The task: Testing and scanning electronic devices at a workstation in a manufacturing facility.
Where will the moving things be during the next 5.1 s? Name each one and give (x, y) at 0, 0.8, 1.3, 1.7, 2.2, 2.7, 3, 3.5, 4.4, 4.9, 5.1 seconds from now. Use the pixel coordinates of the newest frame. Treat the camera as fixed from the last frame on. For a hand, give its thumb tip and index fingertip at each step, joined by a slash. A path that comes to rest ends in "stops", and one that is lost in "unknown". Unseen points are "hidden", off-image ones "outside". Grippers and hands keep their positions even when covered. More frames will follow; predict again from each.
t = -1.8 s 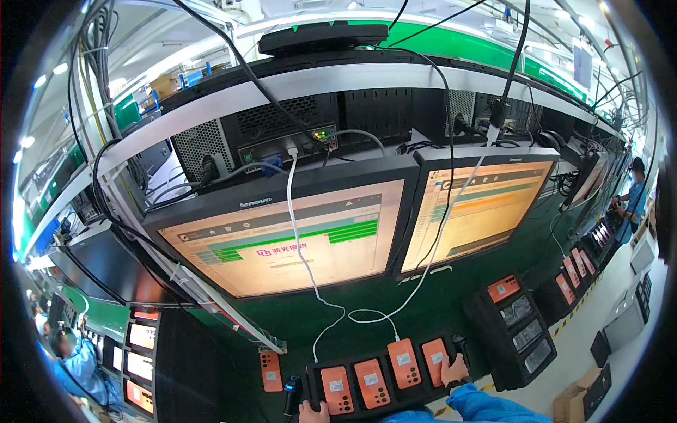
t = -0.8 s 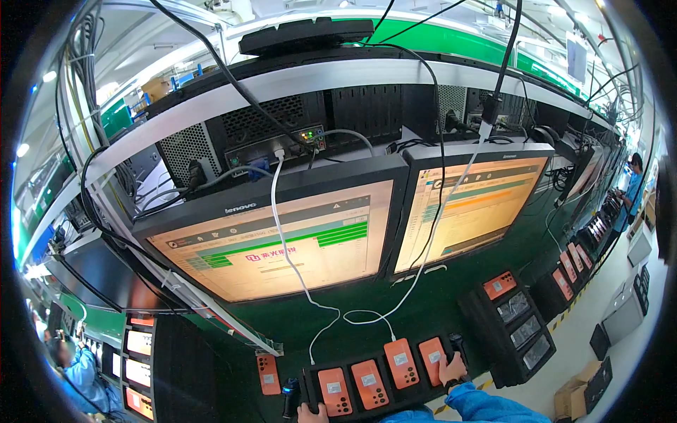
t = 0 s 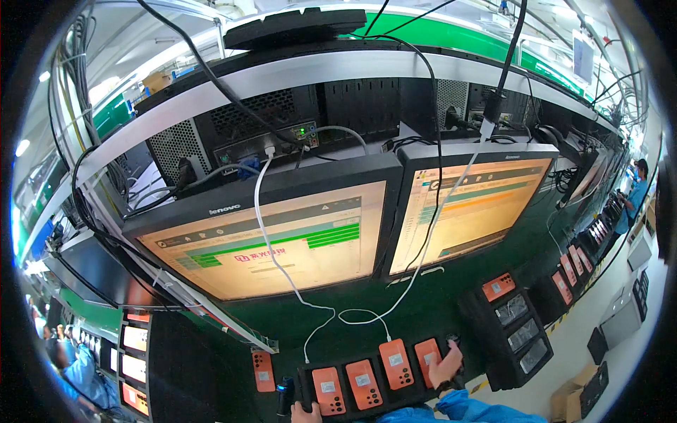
black foam tray of orange phones: (372, 381) (378, 381) (373, 378) (364, 385) (366, 379) (395, 316) (376, 300) (374, 286) stops
orange phone: (397, 364) (395, 366) (397, 364) (397, 368) (403, 377) (399, 315) hidden hidden hidden hidden hidden
barcode scanner with blue light: (285, 394) (285, 394) (285, 394) (285, 394) (285, 394) (285, 394) (285, 394) (285, 394) (285, 394) (292, 397) (342, 403)
white USB cable: (301, 300) (301, 300) (301, 300) (301, 300) (301, 300) (301, 300) (301, 300) (297, 301) (382, 293) (346, 291) (335, 297)
white USB cable: (400, 299) (400, 299) (404, 296) (391, 311) (436, 281) stops
left hand: (313, 404)/(298, 402) (312, 405)/(299, 405) (313, 403)/(301, 403) (318, 404)/(308, 402) (316, 407)/(309, 409) (388, 384)/(372, 370) (360, 329)/(348, 323) (305, 371)/(293, 366) (313, 388)/(303, 375) (307, 408)/(301, 406) (350, 415)/(341, 413)
right hand: (435, 355)/(449, 344) (388, 349)/(398, 341) (388, 348)/(397, 344) (387, 334)/(391, 336) (452, 366)/(461, 363) (451, 352)/(460, 340) (447, 363)/(457, 353) (436, 353)/(438, 344) (376, 361)/(372, 366) (372, 372)/(368, 372) (369, 368)/(362, 370)

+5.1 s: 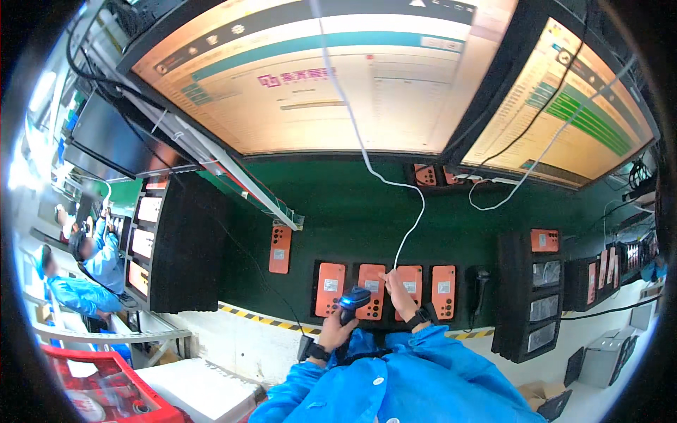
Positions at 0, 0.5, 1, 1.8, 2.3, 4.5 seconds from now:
barcode scanner with blue light: (352, 305) (351, 301) (299, 276) stops
white USB cable: (381, 178) (374, 171) (409, 178) (382, 166) (345, 178) (345, 178)
white USB cable: (508, 198) (508, 198) (508, 198) (508, 198) (508, 198) (462, 230)
left hand: (355, 321)/(347, 315) (355, 318)/(348, 310) (306, 284)/(296, 273) (370, 302)/(372, 294) (359, 269)/(355, 255) (449, 303)/(451, 294)
right hand: (392, 273)/(383, 271) (383, 268)/(374, 276) (373, 281)/(385, 278) (376, 294)/(377, 289) (470, 287)/(483, 282) (464, 285)/(465, 284)

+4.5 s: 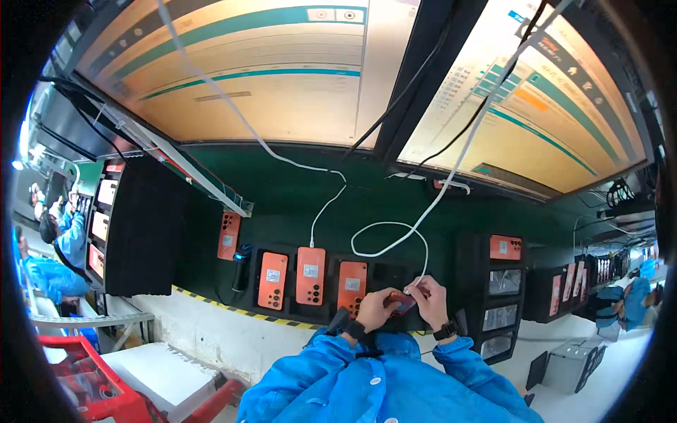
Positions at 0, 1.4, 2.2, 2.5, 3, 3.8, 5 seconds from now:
orange phone: (400, 301) (395, 277) stops
orange phone: hidden (568, 282) (568, 282) (568, 282) (559, 280) (558, 292) (554, 289)
white USB cable: (410, 231) (372, 201) (372, 201) hidden hidden hidden hidden
left hand: (396, 303)/(399, 294) (492, 401)/(494, 397) (568, 308)/(569, 302) (561, 263)/(558, 259) (556, 255)/(552, 257) (556, 276)/(553, 269) (552, 277)/(552, 269)
right hand: (411, 288)/(413, 286) (418, 406)/(414, 405) (558, 330)/(557, 327) (577, 291)/(575, 288) (577, 269)/(576, 263) (566, 266)/(566, 260) (561, 264)/(560, 259)

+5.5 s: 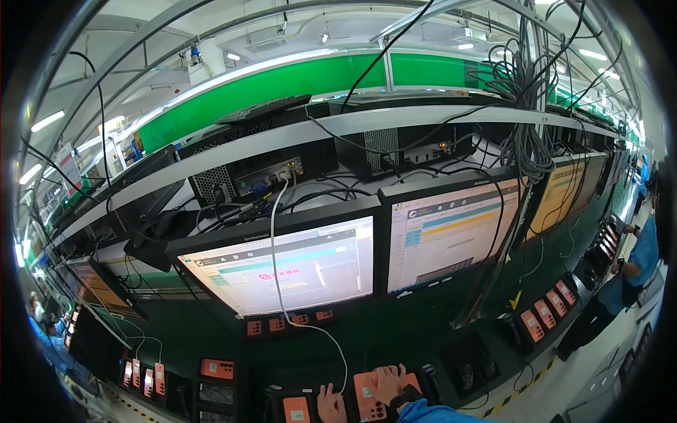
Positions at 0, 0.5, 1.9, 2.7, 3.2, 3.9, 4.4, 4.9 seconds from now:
black foam tray of orange phones: (349, 402) (349, 402) (349, 402) (349, 402) (349, 402) (349, 402) (349, 402) (352, 388)
orange phone: (333, 412) (334, 412) (335, 415) (335, 415) (335, 415) (335, 415) (335, 415) (337, 394)
orange phone: (368, 397) (368, 397) (368, 397) (368, 397) (368, 397) (374, 392) (373, 410) (375, 386)
white USB cable: (301, 326) (303, 326) (298, 313) (257, 332) (253, 333) (287, 332) (286, 335) (299, 339)
black USB cable: hidden hidden hidden hidden hidden (367, 351) (372, 366) hidden
left hand: (338, 399)/(338, 391) (340, 399)/(338, 392) (307, 398)/(309, 393) (282, 418)/(272, 421) (281, 416)/(273, 418) (286, 416)/(281, 418) (286, 419)/(282, 421) (292, 415)/(286, 417)
right hand: (366, 381)/(376, 372) (367, 381)/(377, 373) (394, 372)/(402, 358) (420, 394)/(431, 387) (388, 373)/(395, 362) (365, 356)/(373, 363) (366, 385)/(371, 383) (432, 371)/(444, 372)

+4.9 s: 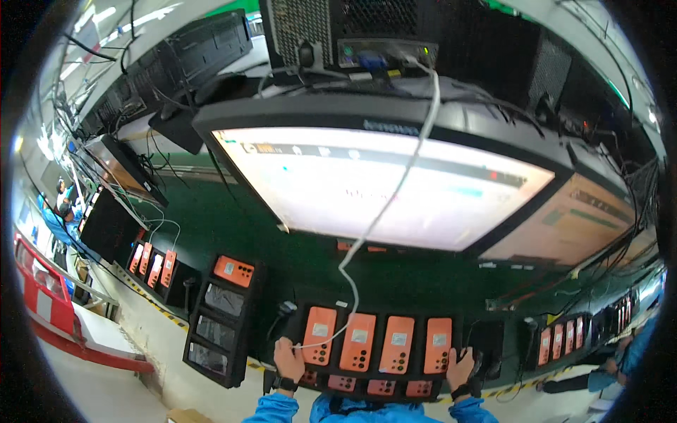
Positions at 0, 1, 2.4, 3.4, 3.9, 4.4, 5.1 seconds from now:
black foam tray of orange phones: (378, 344) hidden (444, 261) stops
orange phone: (308, 376) (308, 376) (308, 376) (348, 353) (302, 360) (305, 355) (308, 346)
black barcode scanner: (281, 317) (281, 317) (267, 348) (278, 327) (283, 319) stops
black barcode scanner: (447, 354) (447, 354) (447, 354) (447, 354) (447, 354) (447, 354) (461, 373)
white USB cable: (343, 269) (443, 272) (355, 254) (350, 255) (321, 254) (317, 246) (317, 246)
left hand: (298, 346)/(291, 347) (306, 333)/(301, 314) (270, 361)/(267, 353) (296, 355)/(297, 348) (299, 362)/(303, 353) (304, 344)/(304, 337) (336, 380)/(338, 378)
right hand: (453, 349)/(462, 355) (389, 353)/(378, 354) (302, 346)/(309, 354) (300, 348)/(303, 348) (302, 357)/(309, 353) (348, 361)/(352, 344) (448, 392)/(450, 380)

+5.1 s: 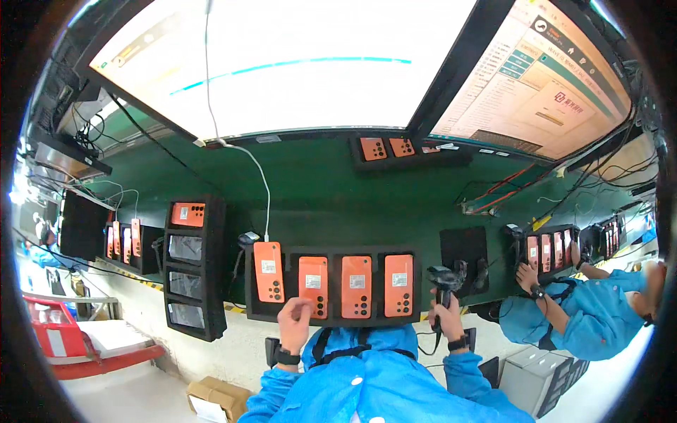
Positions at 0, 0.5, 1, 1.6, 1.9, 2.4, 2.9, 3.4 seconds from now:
orange phone: (399, 284) (399, 284) (398, 285) (404, 298) (409, 300) (405, 309) (408, 268) (374, 301)
black barcode scanner: (444, 284) (426, 302) (427, 272) (426, 266) (426, 266) (426, 266) hidden hidden
black USB cable: hidden hidden hidden (451, 206) (438, 264) (429, 299) hidden hidden
left hand: (307, 306)/(309, 303) (346, 294)/(349, 288) (406, 294)/(393, 272) (398, 303)/(398, 290) (409, 300)/(409, 291) (410, 309)/(413, 300) (331, 327)/(328, 319) (294, 395)/(296, 393)
right hand: (434, 308)/(434, 294) (423, 328)/(425, 312) (434, 267)/(441, 256) (454, 202)/(452, 204) (437, 267)/(430, 267) (413, 306)/(418, 301) (422, 236)/(431, 221) (284, 344)/(284, 341)

